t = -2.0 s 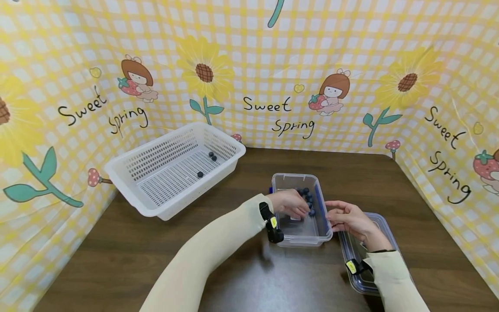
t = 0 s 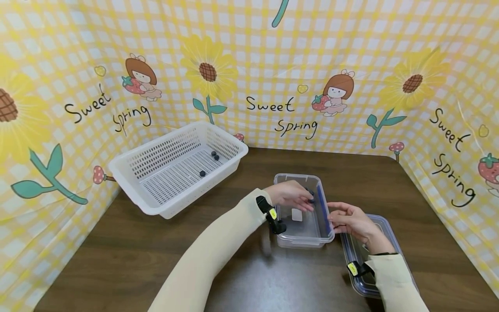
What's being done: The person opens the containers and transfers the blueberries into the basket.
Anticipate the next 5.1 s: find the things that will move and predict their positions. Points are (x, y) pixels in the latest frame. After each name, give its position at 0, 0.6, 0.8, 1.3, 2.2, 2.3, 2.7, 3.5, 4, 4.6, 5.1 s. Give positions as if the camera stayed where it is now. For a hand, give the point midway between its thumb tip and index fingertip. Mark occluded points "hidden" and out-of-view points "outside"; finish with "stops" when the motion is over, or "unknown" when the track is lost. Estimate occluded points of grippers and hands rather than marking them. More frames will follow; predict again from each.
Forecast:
blueberry: (311, 201) (278, 163) (259, 153) (205, 142) (223, 162) stops
left hand: (304, 200) (269, 161) (250, 151) (197, 143) (183, 149) (186, 149) (213, 143) (275, 167) (295, 186) (296, 194) (303, 202)

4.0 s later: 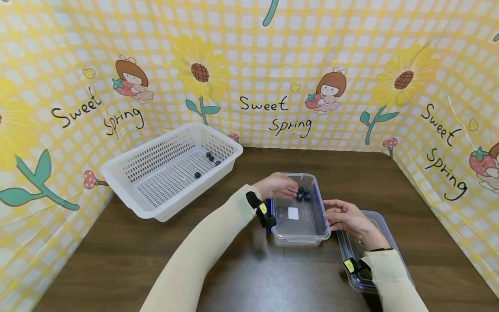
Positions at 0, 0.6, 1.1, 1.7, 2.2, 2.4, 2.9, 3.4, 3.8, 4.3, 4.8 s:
blueberry: hidden hidden hidden (307, 193) (305, 182) (304, 180) (286, 158) (251, 144) (208, 145) (188, 154) (208, 164)
left hand: (290, 185) (292, 193) (299, 200) (298, 192) (297, 181) (295, 177) (278, 156) (245, 143) (204, 141) (183, 150) (178, 152)

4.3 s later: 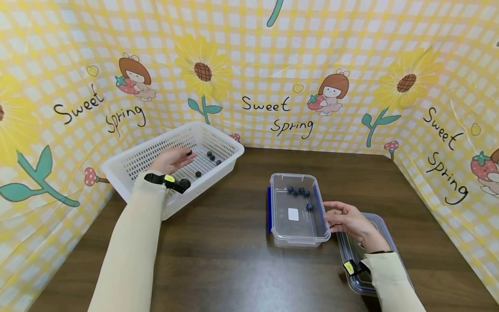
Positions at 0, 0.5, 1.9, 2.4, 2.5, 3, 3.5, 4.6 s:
blueberry: (189, 153) (210, 163) stops
left hand: (185, 149) (179, 151) (267, 170) (291, 193) (294, 195) (299, 202) (304, 206) (307, 202)

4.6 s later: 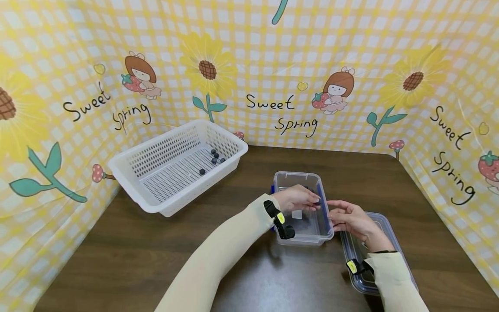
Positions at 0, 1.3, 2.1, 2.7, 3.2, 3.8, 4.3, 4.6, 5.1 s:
blueberry: (317, 203) (215, 150) (182, 155) (187, 156) (192, 156) stops
left hand: (311, 200) (211, 149) (172, 152) (185, 143) (232, 140) (282, 170) (289, 180) (294, 182) (296, 187)

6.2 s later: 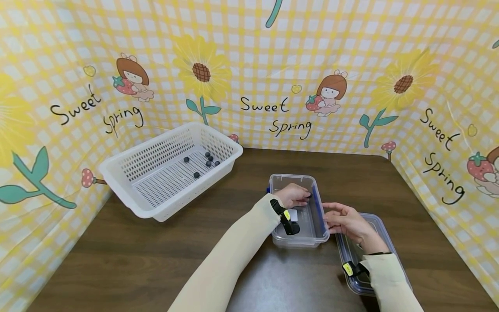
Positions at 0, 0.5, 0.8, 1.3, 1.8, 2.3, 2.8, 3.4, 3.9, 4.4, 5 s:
blueberry: (309, 195) (311, 198) (311, 197) (314, 192) (278, 170) (215, 150) (185, 156) (207, 159) stops
left hand: (301, 193) (306, 195) (306, 193) (307, 188) (270, 168) (211, 147) (181, 152) (180, 148) (229, 144) (273, 167) (286, 186)

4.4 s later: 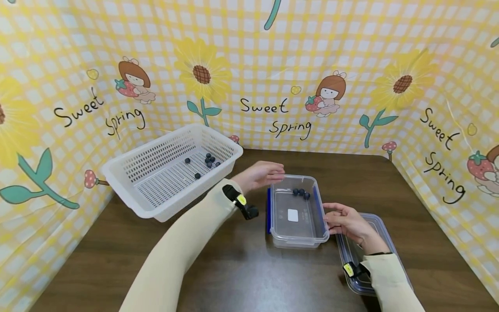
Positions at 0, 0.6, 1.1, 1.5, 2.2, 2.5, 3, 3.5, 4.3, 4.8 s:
blueberry: (296, 192) (296, 192) (301, 193) (303, 193) (310, 196) (310, 198) (312, 196) (301, 182) (227, 149) (191, 149)
left hand: (273, 168) (287, 186) (294, 190) (297, 191) (303, 194) (304, 195) (305, 191) (293, 179) (221, 145) (185, 146)

